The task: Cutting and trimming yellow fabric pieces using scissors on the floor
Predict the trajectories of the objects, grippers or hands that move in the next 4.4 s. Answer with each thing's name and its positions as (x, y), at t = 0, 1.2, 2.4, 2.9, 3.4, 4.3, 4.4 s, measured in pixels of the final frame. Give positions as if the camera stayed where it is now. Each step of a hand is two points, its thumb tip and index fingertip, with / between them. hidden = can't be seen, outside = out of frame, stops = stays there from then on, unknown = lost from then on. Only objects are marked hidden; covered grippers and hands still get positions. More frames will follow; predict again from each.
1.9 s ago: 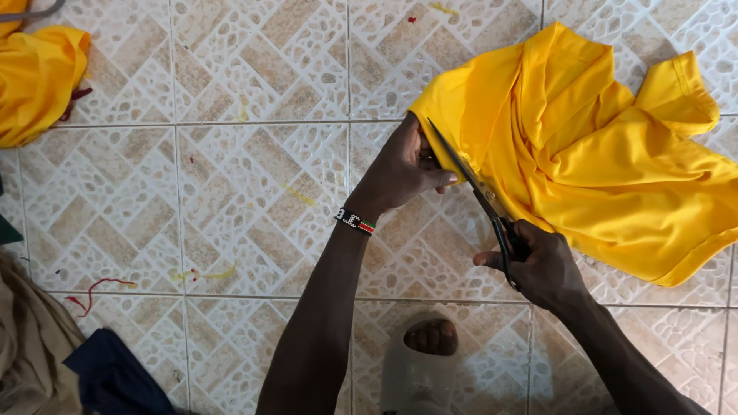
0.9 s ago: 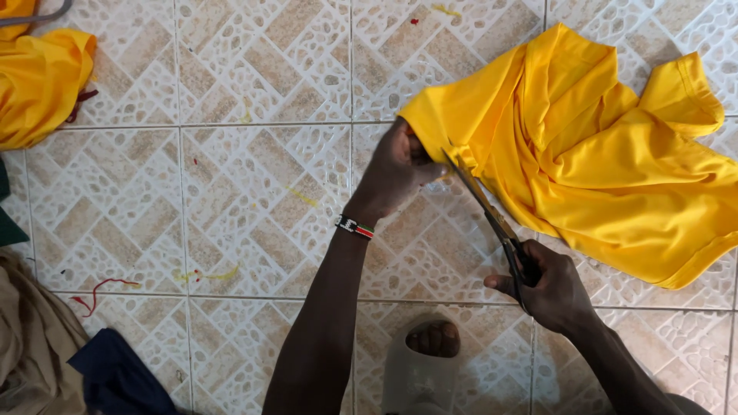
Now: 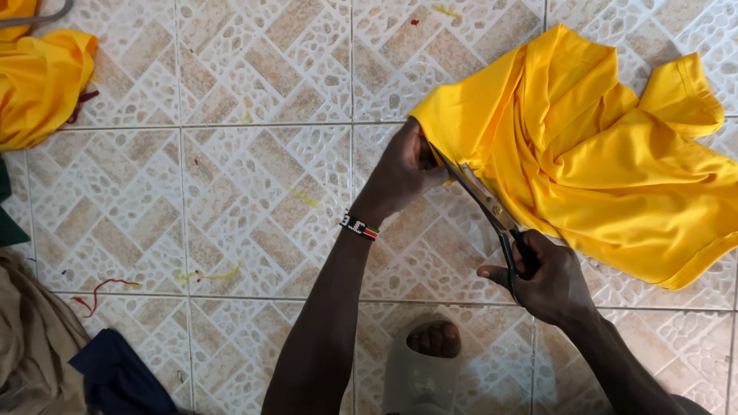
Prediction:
large black-handled scissors: (499, 217) (498, 211) (496, 212) (493, 215) (493, 213) outside outside
yellow shirt: (593, 164) (593, 165) (595, 162) (594, 162) (596, 161) (650, 158) (650, 158)
left hand: (459, 171)/(456, 127) (468, 170)/(466, 133) (465, 182)/(460, 143) (470, 180)/(459, 140) (473, 185)/(467, 145) (582, 102)/(606, 88) (642, 113)/(663, 104)
right hand: (485, 269)/(519, 262) (480, 268)/(520, 257) (481, 268)/(522, 258) (476, 273)/(510, 273) (471, 272)/(510, 269) (687, 223)/(713, 246) (688, 223)/(715, 247)

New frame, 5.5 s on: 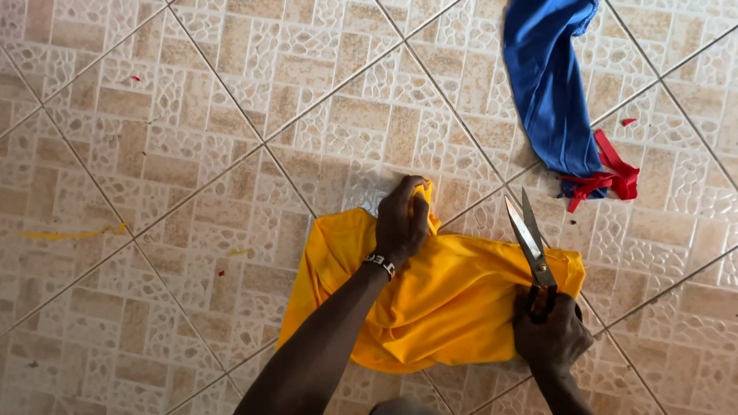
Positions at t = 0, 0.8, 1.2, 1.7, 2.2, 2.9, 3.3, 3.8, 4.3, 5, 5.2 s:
large black-handled scissors: (539, 266) (542, 275) (535, 275) (542, 207) (413, 379) (408, 351) (459, 379) (728, 336) (562, 348) (586, 182) (591, 186)
yellow shirt: (432, 294) (456, 316) (461, 377) (432, 398) outside outside outside outside outside (348, 367) (355, 371)
left hand: (419, 195)/(428, 187) (471, 241)/(458, 198) (414, 244)/(421, 225) (328, 405)/(328, 400) outside outside (442, 333)/(444, 301) (324, 359)/(241, 386) outside outside outside/(354, 408)
right hand: (523, 289)/(552, 309) (524, 301)/(555, 314) (532, 302)/(551, 306) (584, 246)/(592, 232) (456, 403)/(492, 394) (446, 374)/(479, 362) (503, 412)/(541, 396) (716, 397)/outside (579, 378)/(614, 377) (570, 220)/(595, 222) (578, 218)/(597, 213)

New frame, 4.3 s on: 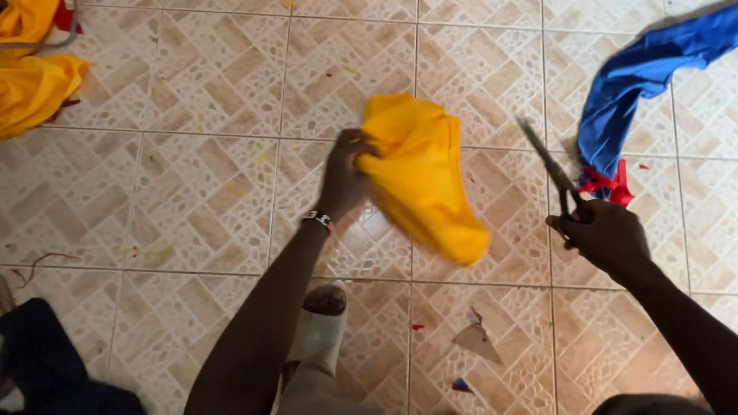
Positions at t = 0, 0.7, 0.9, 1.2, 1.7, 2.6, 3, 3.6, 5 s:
large black-handled scissors: (558, 178) (609, 154) (610, 160) (612, 160) (607, 173) stops
yellow shirt: (421, 173) (373, 173) (376, 179) (377, 175) (375, 169) (355, 147) (340, 162) (369, 170) (398, 204)
left hand: (368, 167)/(380, 156) (396, 252)/(386, 226) (388, 218)/(363, 195) (383, 212)/(370, 211) (373, 169)/(368, 171) (434, 314)/(457, 291) (394, 268)/(406, 259) (459, 274)/(466, 267) (273, 237)/(267, 219)
right hand: (550, 217)/(569, 235) (580, 182)/(594, 197) (586, 182)/(597, 193) (585, 194)/(616, 180) (487, 181)/(474, 176) (277, 240)/(272, 232) (356, 215)/(350, 208) (408, 204)/(402, 197) (501, 179)/(513, 152)

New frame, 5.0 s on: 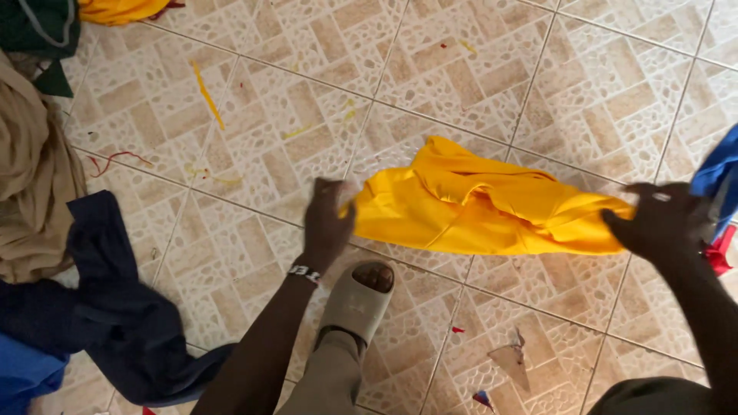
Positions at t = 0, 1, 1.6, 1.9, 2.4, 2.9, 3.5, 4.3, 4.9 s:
yellow shirt: (484, 207) (514, 212) (578, 230) (635, 313) outside outside hidden hidden hidden
left hand: (350, 204)/(350, 184) (493, 165)/(498, 132) (556, 206)/(548, 194) (730, 343)/outside (489, 367)/(518, 381) (544, 328)/(561, 325) (640, 214)/(637, 206) (567, 222)/(595, 195) (622, 160)/(604, 158)
right hand: (602, 212)/(624, 188) (593, 160)/(594, 187) (687, 178)/(680, 208) (629, 360)/(616, 320) outside (663, 362)/(652, 354) outside (638, 254)/(642, 240) (652, 258)/(658, 248)

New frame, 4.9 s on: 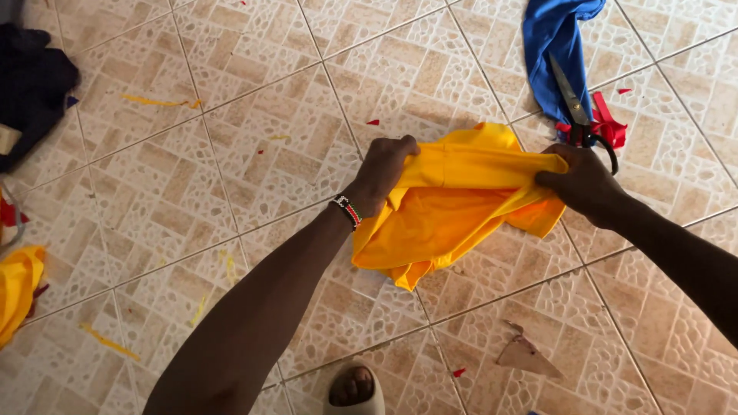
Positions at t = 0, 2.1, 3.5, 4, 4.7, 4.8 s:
large black-handled scissors: (579, 118) (581, 108) (466, 284) (445, 274) (452, 245) (453, 219)
yellow shirt: (461, 202) (452, 188) (460, 197) (463, 196) stops
left hand: (419, 149)/(404, 160) (397, 227)/(401, 202) (396, 234)/(394, 236) (401, 234)/(393, 239) (363, 226)/(361, 232) (324, 218)/(326, 227)
right hand: (537, 182)/(534, 169) (574, 146)/(600, 158) (495, 296)/(509, 328) (469, 285)/(476, 312) (459, 281)/(473, 288) (456, 266)/(470, 260)

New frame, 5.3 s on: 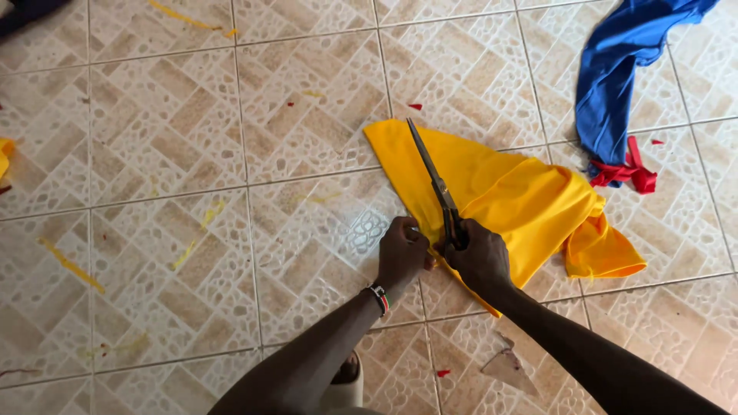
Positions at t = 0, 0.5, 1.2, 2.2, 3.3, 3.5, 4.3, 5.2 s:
large black-handled scissors: (443, 196) (468, 174) outside (581, 145) (465, 241) (467, 246) stops
yellow shirt: (502, 207) (507, 200) (553, 227) (525, 228) (507, 230) (510, 234) (498, 237) (503, 236)
left hand: (425, 239)/(420, 226) (432, 220)/(421, 211) (444, 221)/(433, 214) (464, 211)/(466, 193) (404, 205)/(404, 195) (402, 196)/(402, 197) (372, 186)/(375, 172) (379, 200)/(382, 199)
right hand: (446, 249)/(458, 238) (455, 226)/(468, 217) (697, 265)/(708, 281) (558, 194)/(557, 193) (477, 270)/(473, 279) (478, 270)/(473, 280) (464, 270)/(471, 282) (466, 271)/(473, 281)

